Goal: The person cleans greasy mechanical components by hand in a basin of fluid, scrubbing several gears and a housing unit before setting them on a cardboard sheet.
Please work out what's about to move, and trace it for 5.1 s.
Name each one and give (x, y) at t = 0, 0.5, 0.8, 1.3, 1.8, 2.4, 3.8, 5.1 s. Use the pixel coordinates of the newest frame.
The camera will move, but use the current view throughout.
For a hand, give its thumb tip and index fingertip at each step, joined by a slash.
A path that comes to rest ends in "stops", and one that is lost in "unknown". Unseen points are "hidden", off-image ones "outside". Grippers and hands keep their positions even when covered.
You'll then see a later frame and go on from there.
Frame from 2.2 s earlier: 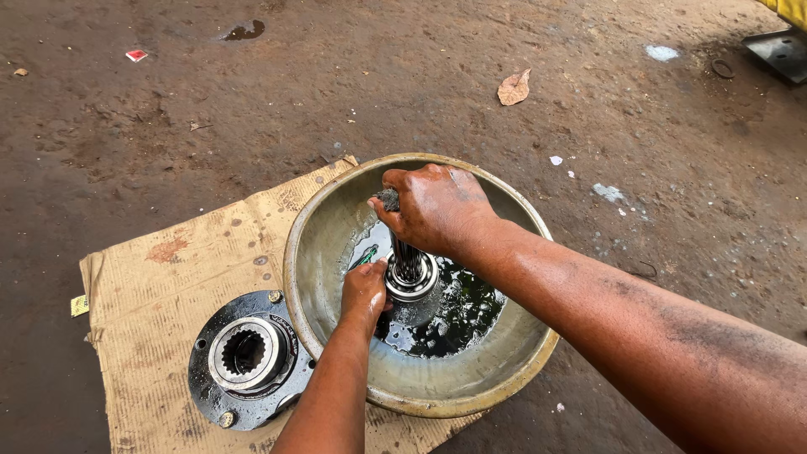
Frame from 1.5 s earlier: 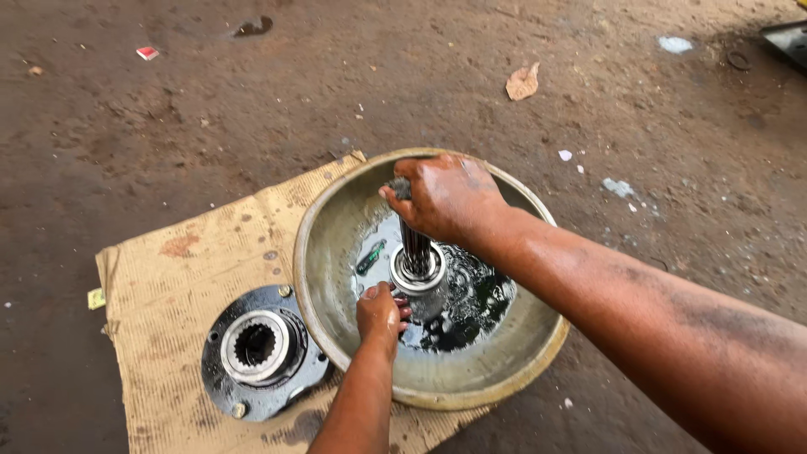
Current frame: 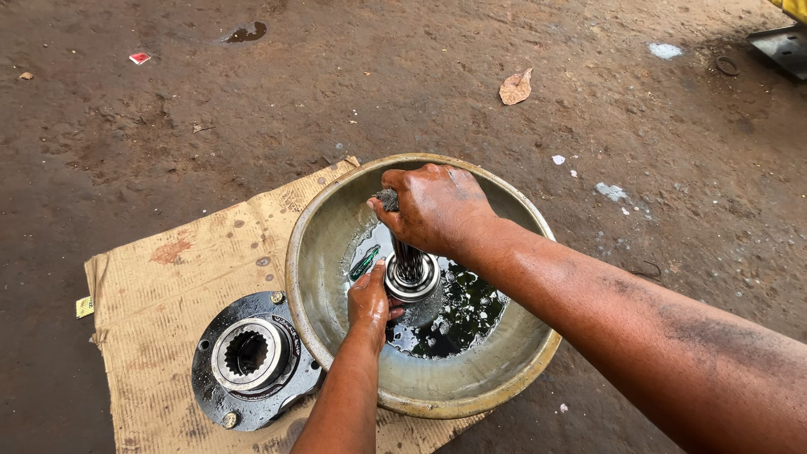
left hand: (378, 266)/(382, 275) (449, 320)/(455, 327) (383, 288)/(395, 297) (378, 277)/(393, 285) (376, 273)/(392, 282) (377, 270)/(391, 278) (377, 282)/(389, 283) (386, 277)/(430, 309)

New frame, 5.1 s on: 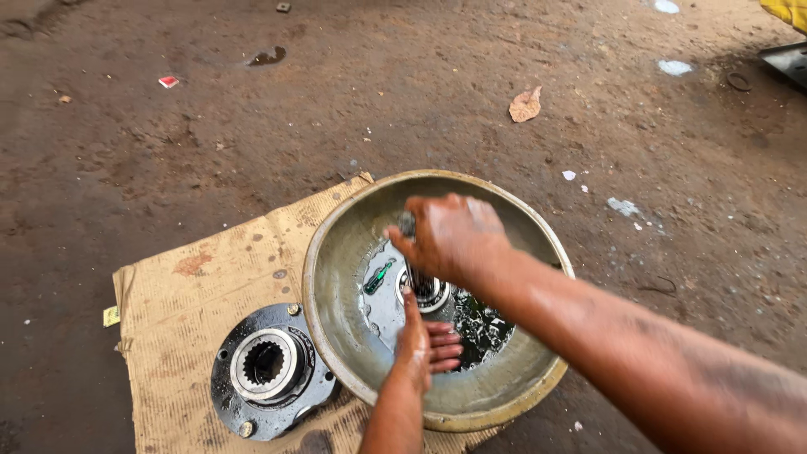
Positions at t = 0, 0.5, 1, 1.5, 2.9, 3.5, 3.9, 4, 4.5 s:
splined steel gear shaft with bearing: (424, 280) (437, 336) (406, 265) (437, 296) (490, 297) (507, 315) (503, 284) (500, 323) (465, 293)
dark scrubbing pad: (407, 224) (480, 425) (484, 328) (472, 347) (587, 305) (538, 269) (576, 214) (546, 255) (488, 238)
left hand: (398, 291)/(442, 323) (430, 298)/(443, 319) (425, 251)/(419, 247) (459, 312)/(445, 294) (503, 315)/(487, 294) (478, 320)/(477, 301) (462, 289)/(485, 277) (457, 283)/(482, 273) (437, 300)/(453, 285)
right hand: (387, 235)/(415, 218) (451, 419)/(459, 386) (477, 320)/(485, 297) (473, 374)/(474, 346) (610, 265)/(582, 285) (505, 227)/(508, 270) (524, 200)/(527, 235) (502, 233)/(506, 248) (450, 248)/(463, 239)

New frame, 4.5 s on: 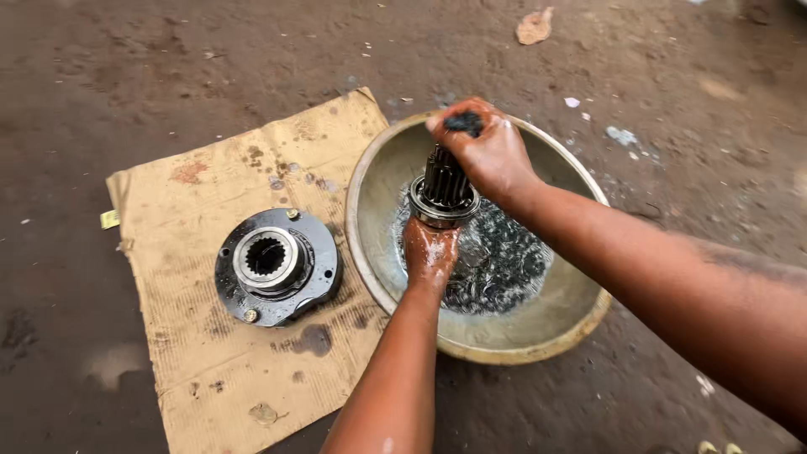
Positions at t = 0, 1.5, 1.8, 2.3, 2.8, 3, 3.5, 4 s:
splined steel gear shaft with bearing: (444, 198) (432, 146) (426, 150) (432, 158) (438, 162) (431, 167) (439, 154) (419, 151)
dark scrubbing pad: (463, 125) (459, 120) (446, 111) (502, 199) (512, 234) (499, 276) (508, 136) (455, 75)
left hand: (418, 204)/(434, 191) (400, 177)/(386, 147) (444, 168)/(420, 114) (456, 165)/(417, 122) (459, 162)/(423, 123) (448, 167)/(416, 130) (455, 170)/(429, 141) (445, 153)/(414, 102)
right hand: (427, 131)/(441, 129) (426, 140)/(447, 104) (418, 136)/(439, 102) (496, 212)/(497, 172) (495, 257)/(503, 228) (496, 291)/(491, 262) (500, 100)/(486, 120) (414, 69)/(413, 78)

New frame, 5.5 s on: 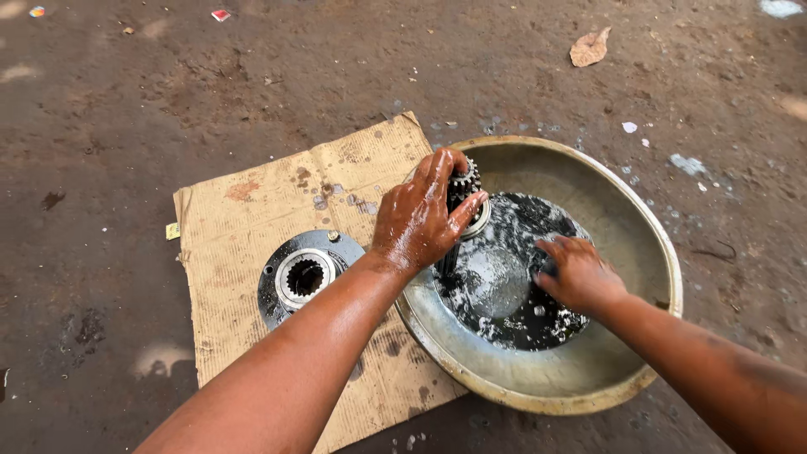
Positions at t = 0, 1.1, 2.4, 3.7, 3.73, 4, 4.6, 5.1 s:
splined steel gear shaft with bearing: (464, 212) (467, 206) (464, 211) (443, 244) (442, 247) (464, 236) (461, 209) (467, 252)
dark scrubbing pad: (545, 262) (527, 309) (547, 303) (449, 165) (451, 157) (443, 139) (489, 96) (450, 129)
left hand: (486, 195)/(461, 166) (492, 185)/(467, 166) (483, 174)/(463, 151) (468, 193)/(448, 158) (467, 196)/(446, 167) (489, 206)/(464, 172) (489, 197)/(454, 159) (489, 224)/(464, 184)
right hand: (533, 278)/(535, 246) (528, 329)/(540, 313) (563, 318)/(544, 283) (429, 168)/(444, 151) (429, 160)/(443, 147) (420, 138)/(433, 137) (462, 99)/(452, 66) (425, 156)/(395, 98)

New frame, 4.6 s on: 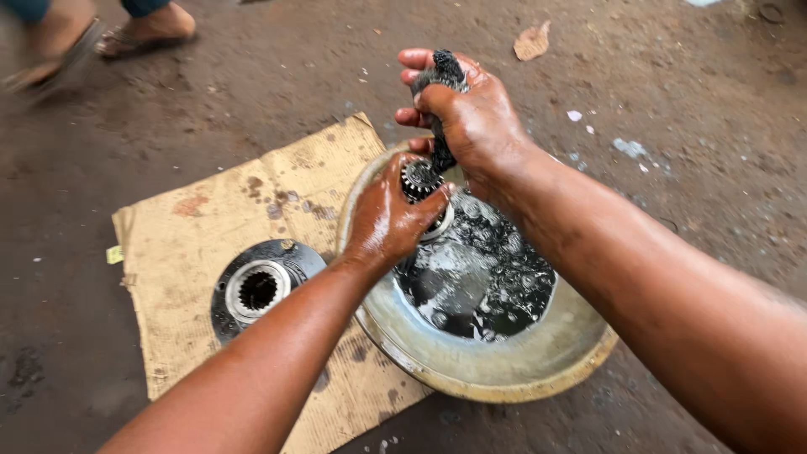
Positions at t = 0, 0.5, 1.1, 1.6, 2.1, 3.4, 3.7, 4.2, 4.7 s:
splined steel gear shaft with bearing: (426, 204) (434, 245) (440, 218) (422, 214) (422, 214) (431, 211) (449, 221) (454, 240) (463, 214)
dark scrubbing pad: (441, 95) (397, 117) (452, 115) (532, 276) (528, 292) (485, 152) (402, 98) (412, 127) (501, 138)
left hand: (451, 191)/(416, 157) (453, 217)/(428, 180) (463, 223)/(428, 186) (445, 218)/(420, 199) (445, 207)/(419, 191) (456, 206)/(424, 187) (476, 224)/(447, 183) (481, 245)/(461, 188) (486, 232)/(451, 193)
right hand: (417, 99)/(405, 68) (387, 155)/(353, 100) (445, 102)/(449, 139) (528, 303)/(526, 271) (532, 302)/(524, 279) (484, 144)/(469, 140) (406, 123)/(403, 149) (405, 142)/(415, 187) (480, 135)/(480, 165)

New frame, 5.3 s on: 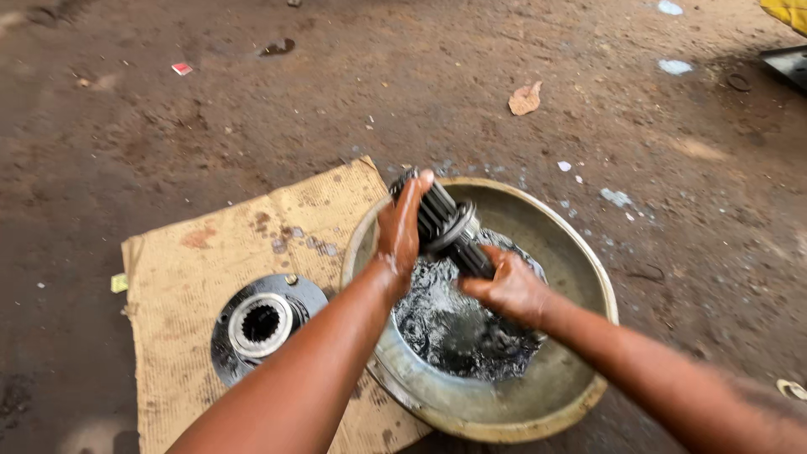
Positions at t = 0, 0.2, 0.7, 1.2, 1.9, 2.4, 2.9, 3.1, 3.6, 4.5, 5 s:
splined steel gear shaft with bearing: (459, 245) (479, 244) (437, 274) (474, 261) (453, 285) (461, 285) (436, 276) (447, 236) (401, 276) (407, 285) (412, 286)
left hand: (419, 181)/(426, 195) (397, 179)/(406, 181) (339, 234)/(370, 225) (371, 238)/(396, 251) (372, 239)/(415, 249) (434, 252)/(437, 274) (462, 267)/(459, 265) (471, 255)/(457, 241) (429, 297)/(422, 275) (430, 305)/(423, 276) (433, 303)/(425, 278)
right hand: (456, 287)/(464, 261) (493, 282)/(510, 237) (446, 303)/(464, 265) (470, 285)/(486, 275) (449, 307)/(459, 299) (453, 304)/(471, 288) (480, 290)/(475, 270) (513, 244)/(492, 211) (469, 325)/(465, 255) (500, 221)/(493, 219) (463, 263)/(454, 246)

